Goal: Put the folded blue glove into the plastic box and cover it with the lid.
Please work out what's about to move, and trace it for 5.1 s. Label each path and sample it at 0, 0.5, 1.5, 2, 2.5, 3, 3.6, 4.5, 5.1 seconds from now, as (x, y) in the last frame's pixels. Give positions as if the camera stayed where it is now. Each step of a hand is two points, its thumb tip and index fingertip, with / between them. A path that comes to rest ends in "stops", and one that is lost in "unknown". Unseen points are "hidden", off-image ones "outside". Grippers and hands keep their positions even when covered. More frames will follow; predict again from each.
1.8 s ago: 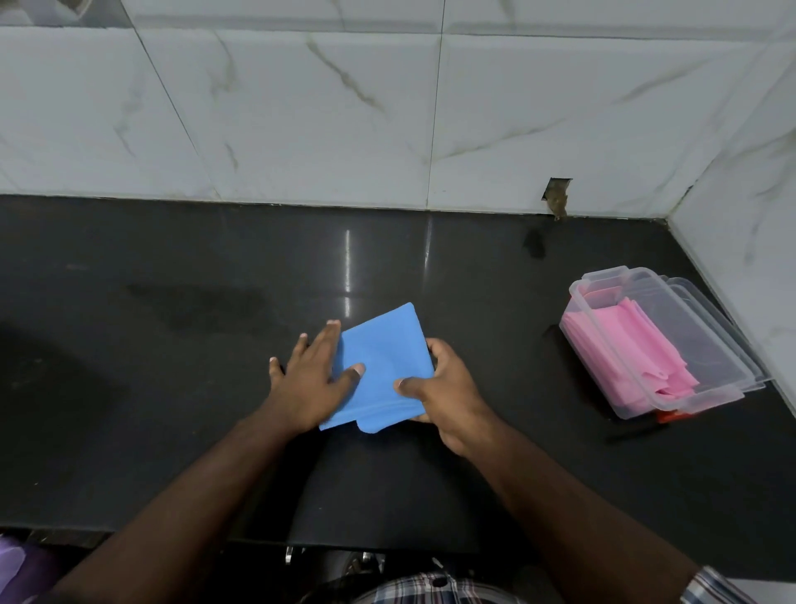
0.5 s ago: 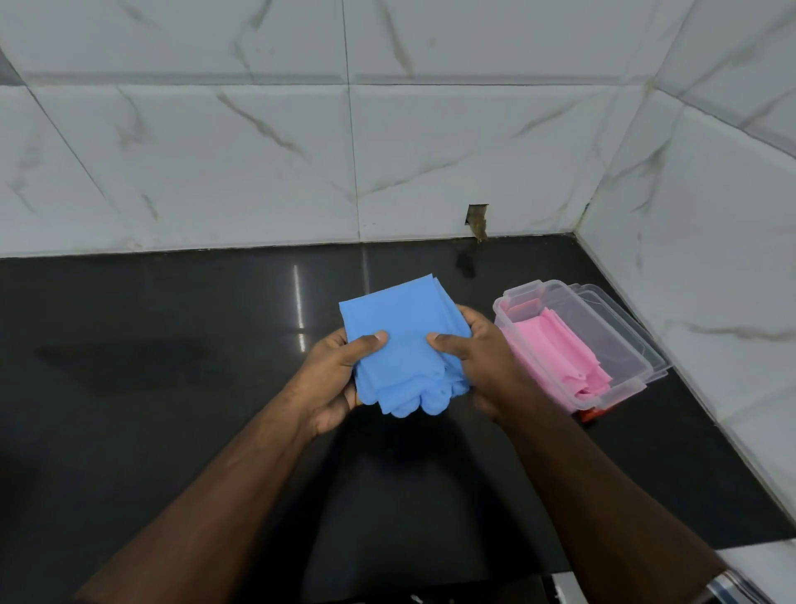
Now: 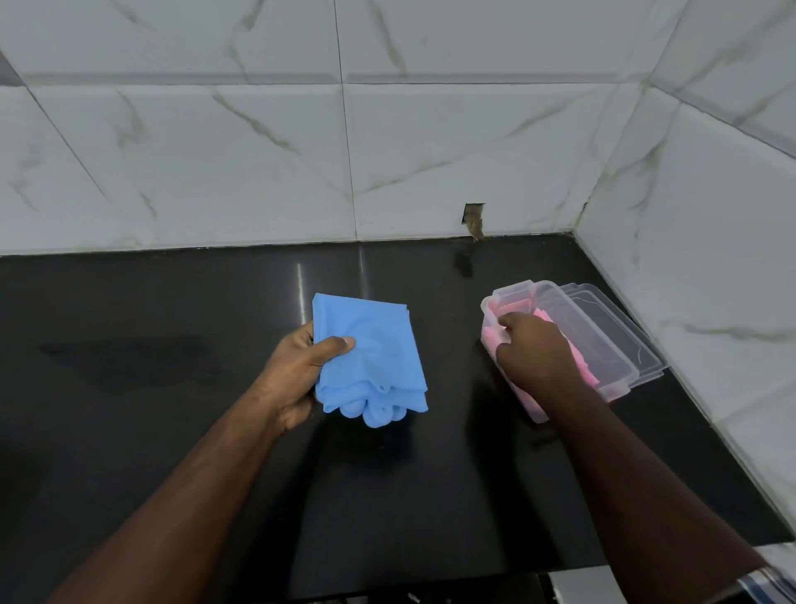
folded blue glove: (369, 359) (291, 358) (440, 292) (389, 310) (373, 350) stops
clear plastic box with orange clips: (556, 350) (386, 354) (345, 365) stops
left hand: (353, 342)/(356, 331) (270, 340)/(283, 330) (323, 367)/(312, 340) (331, 275)/(355, 294) (341, 343)/(326, 303) (356, 341)/(345, 329) (359, 350)/(352, 340) (380, 374)/(366, 346) (358, 371)/(350, 350)
right hand: (504, 344)/(505, 328) (335, 350)/(336, 354) (459, 276)/(448, 252) (411, 294)/(399, 271) (401, 337)/(398, 304) (393, 340)/(389, 305) (385, 343)/(383, 296) (381, 355)/(374, 321) (394, 366)/(393, 365)

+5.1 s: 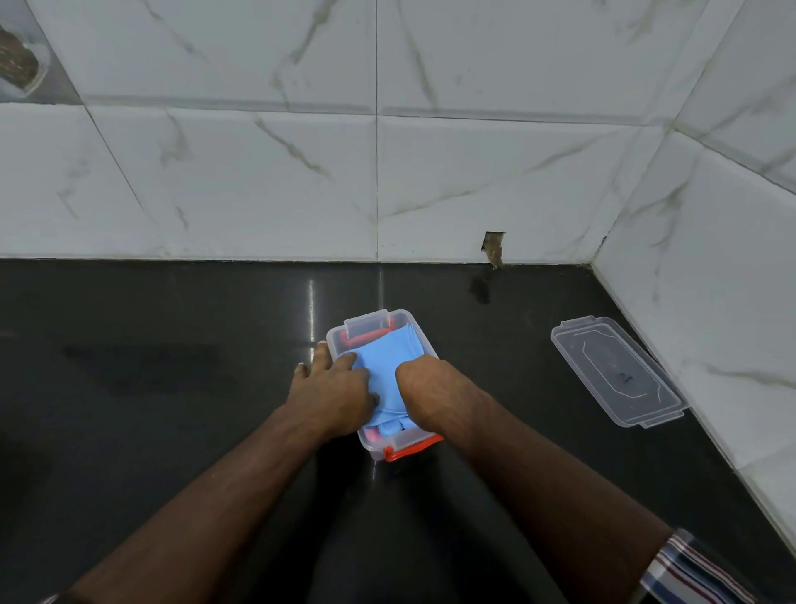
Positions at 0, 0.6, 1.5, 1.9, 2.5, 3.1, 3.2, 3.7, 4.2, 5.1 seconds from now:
folded blue glove: (388, 374) (393, 378) (395, 377) (400, 394) (387, 380) (401, 379) (403, 375) (422, 377) (421, 398) (426, 406)
clear plastic box with orange clips: (388, 384) (388, 389) (403, 389) (404, 394) (395, 396) (411, 385) (416, 381) (420, 380) (419, 405) (428, 417)
clear plastic lid: (618, 371) (618, 371) (618, 371) (618, 371) (618, 371) (618, 371) (618, 371) (618, 371) (618, 371) (647, 361)
left hand: (377, 393)/(369, 371) (365, 389)/(361, 354) (411, 424)/(427, 390) (352, 354)/(367, 338) (344, 367)/(343, 361) (363, 349)/(361, 343) (369, 345)/(366, 338) (389, 360)/(394, 360) (448, 417)/(453, 419) (578, 394)/(589, 363)
right hand: (414, 391)/(412, 390) (420, 404)/(398, 382) (417, 376)/(413, 350) (409, 358)/(398, 345) (373, 438)/(363, 418) (425, 416)/(398, 410) (430, 411)/(402, 404) (455, 361)/(442, 335) (417, 368)/(389, 363) (613, 399)/(614, 404)

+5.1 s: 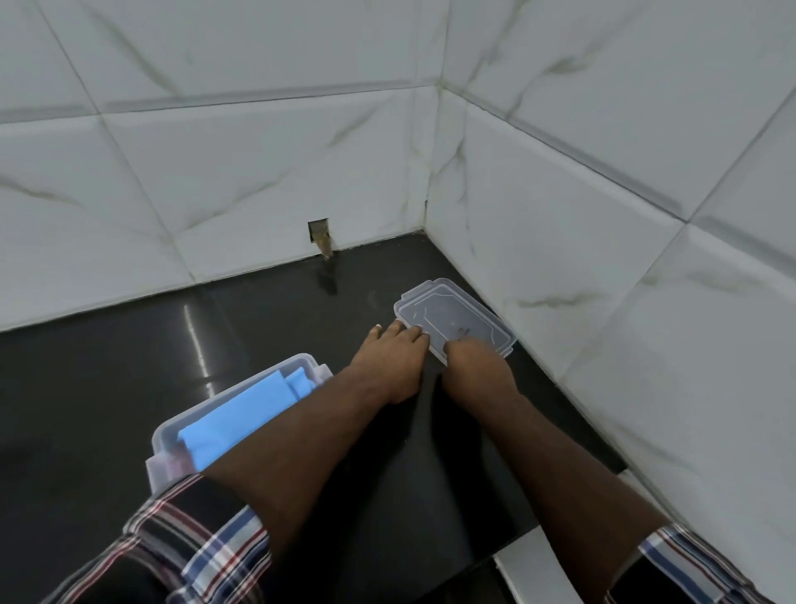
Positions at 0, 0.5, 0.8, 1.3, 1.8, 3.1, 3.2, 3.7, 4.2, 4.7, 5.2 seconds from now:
clear plastic lid: (454, 320) (441, 316) (406, 281) (229, 349) (234, 444) (256, 460) (255, 460) (248, 470) (246, 477) (245, 484) (230, 495)
left hand: (418, 365)/(425, 331) (422, 341)/(422, 331) (367, 271)/(372, 264) (141, 326)/(149, 325) (153, 423)/(160, 439) (165, 432)/(183, 420) (163, 433)/(182, 420) (241, 439)/(232, 406) (256, 452)/(240, 403) (244, 546)/(258, 494) (241, 494)/(242, 450)
right hand: (447, 360)/(451, 363) (454, 362)/(448, 345) (434, 285)/(431, 262) (323, 280)/(307, 272) (315, 354)/(308, 361) (335, 374)/(335, 358) (334, 374)/(336, 357) (283, 413)/(275, 370) (277, 434)/(280, 394) (313, 517)/(295, 490) (283, 472)/(291, 422)

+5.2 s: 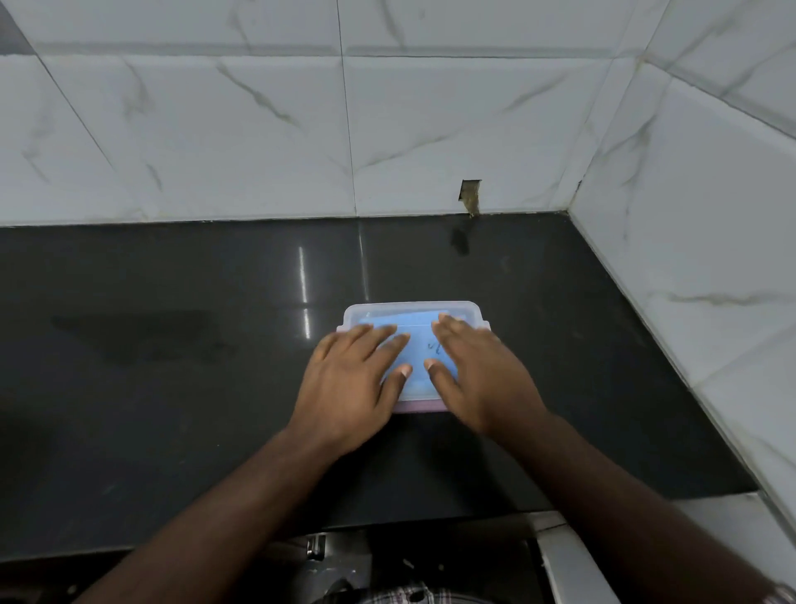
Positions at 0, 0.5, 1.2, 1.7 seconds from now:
folded blue glove: (415, 354) (415, 354) (405, 303) (396, 259)
clear plastic box with orange clips: (414, 357) (414, 357) (406, 311) (398, 269)
clear plastic lid: (414, 351) (414, 350) (406, 304) (398, 261)
left hand: (401, 366)/(398, 340) (408, 338)/(399, 306) (380, 347)/(387, 332) (379, 292)/(385, 276)
right hand: (433, 362)/(438, 331) (421, 335)/(426, 301) (433, 343)/(424, 328) (416, 288)/(409, 269)

